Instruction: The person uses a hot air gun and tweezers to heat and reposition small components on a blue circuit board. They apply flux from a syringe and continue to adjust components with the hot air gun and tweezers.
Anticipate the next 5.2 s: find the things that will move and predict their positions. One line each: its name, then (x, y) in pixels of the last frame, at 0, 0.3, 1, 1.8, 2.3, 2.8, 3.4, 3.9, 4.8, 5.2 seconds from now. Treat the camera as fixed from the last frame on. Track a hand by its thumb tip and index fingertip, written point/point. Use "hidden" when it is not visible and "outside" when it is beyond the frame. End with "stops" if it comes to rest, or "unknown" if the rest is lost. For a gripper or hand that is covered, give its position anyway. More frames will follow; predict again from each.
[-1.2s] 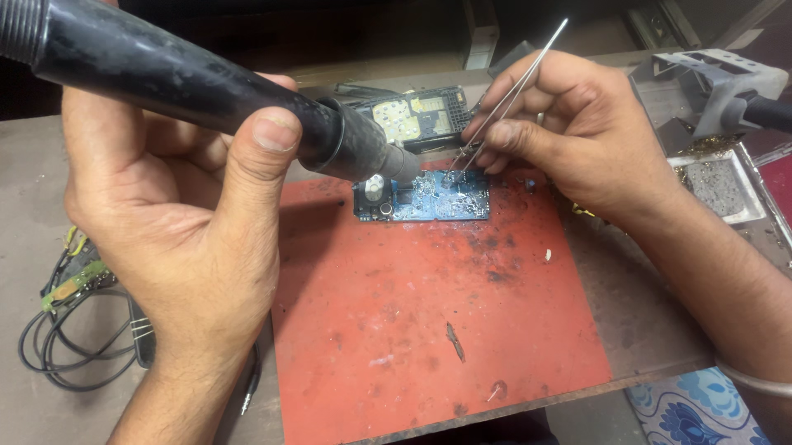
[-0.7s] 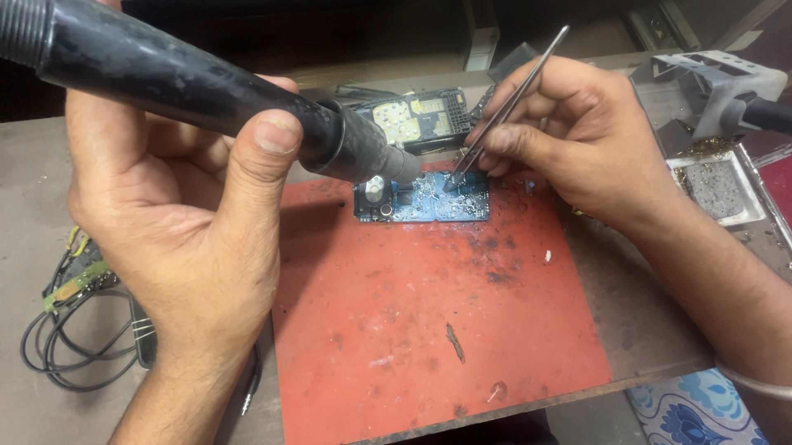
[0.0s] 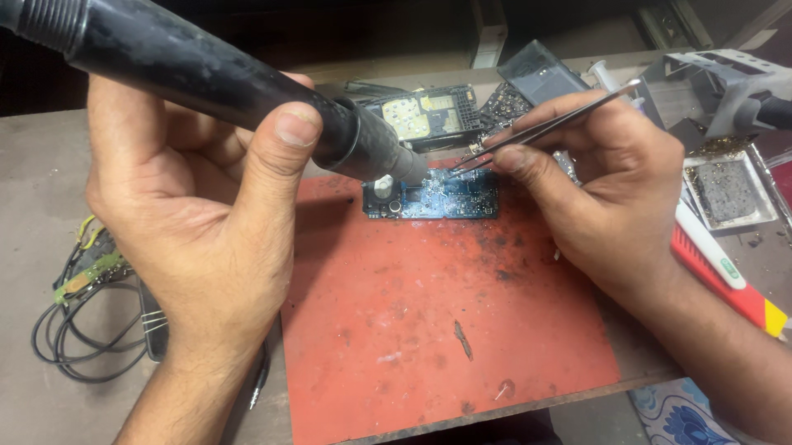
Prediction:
metal tweezers: (542, 129) (534, 134) (528, 140) (525, 141) (523, 143) (531, 139) (524, 145) stops
left hand: (299, 112)/(197, 42) (301, 119)/(201, 48) (305, 121)/(221, 73) (307, 111)/(202, 47) (304, 117)/(206, 58) (299, 123)/(204, 58) (302, 120)/(216, 68) (305, 117)/(226, 69) (312, 120)/(236, 76) (313, 116)/(230, 65)
right hand: (506, 149)/(519, 130) (501, 156)/(514, 141) (494, 160)/(508, 140) (490, 164)/(500, 142) (488, 162)/(499, 143) (504, 165)/(516, 141) (489, 160)/(497, 148) stops

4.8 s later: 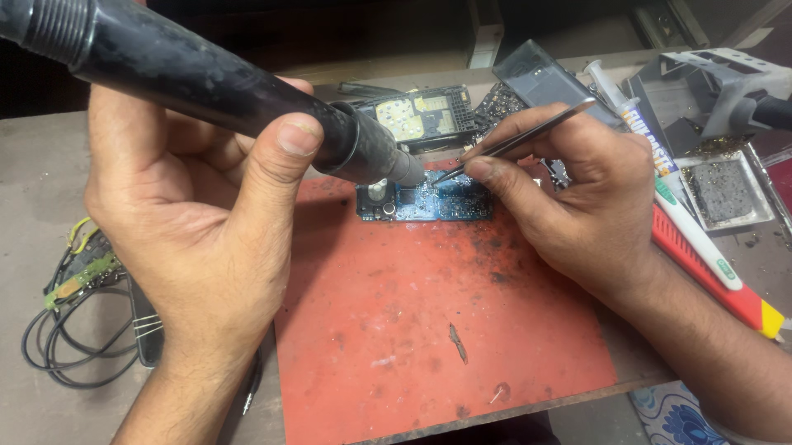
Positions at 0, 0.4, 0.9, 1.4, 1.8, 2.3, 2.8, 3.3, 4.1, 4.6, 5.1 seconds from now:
left hand: (303, 116)/(225, 71) (305, 113)/(219, 61) (307, 107)/(205, 45) (302, 112)/(226, 77) (304, 110)/(222, 64) (306, 118)/(223, 73) (306, 115)/(231, 75) (309, 119)/(204, 39) (308, 119)/(229, 76) (309, 124)/(214, 61) (306, 126)/(207, 55)

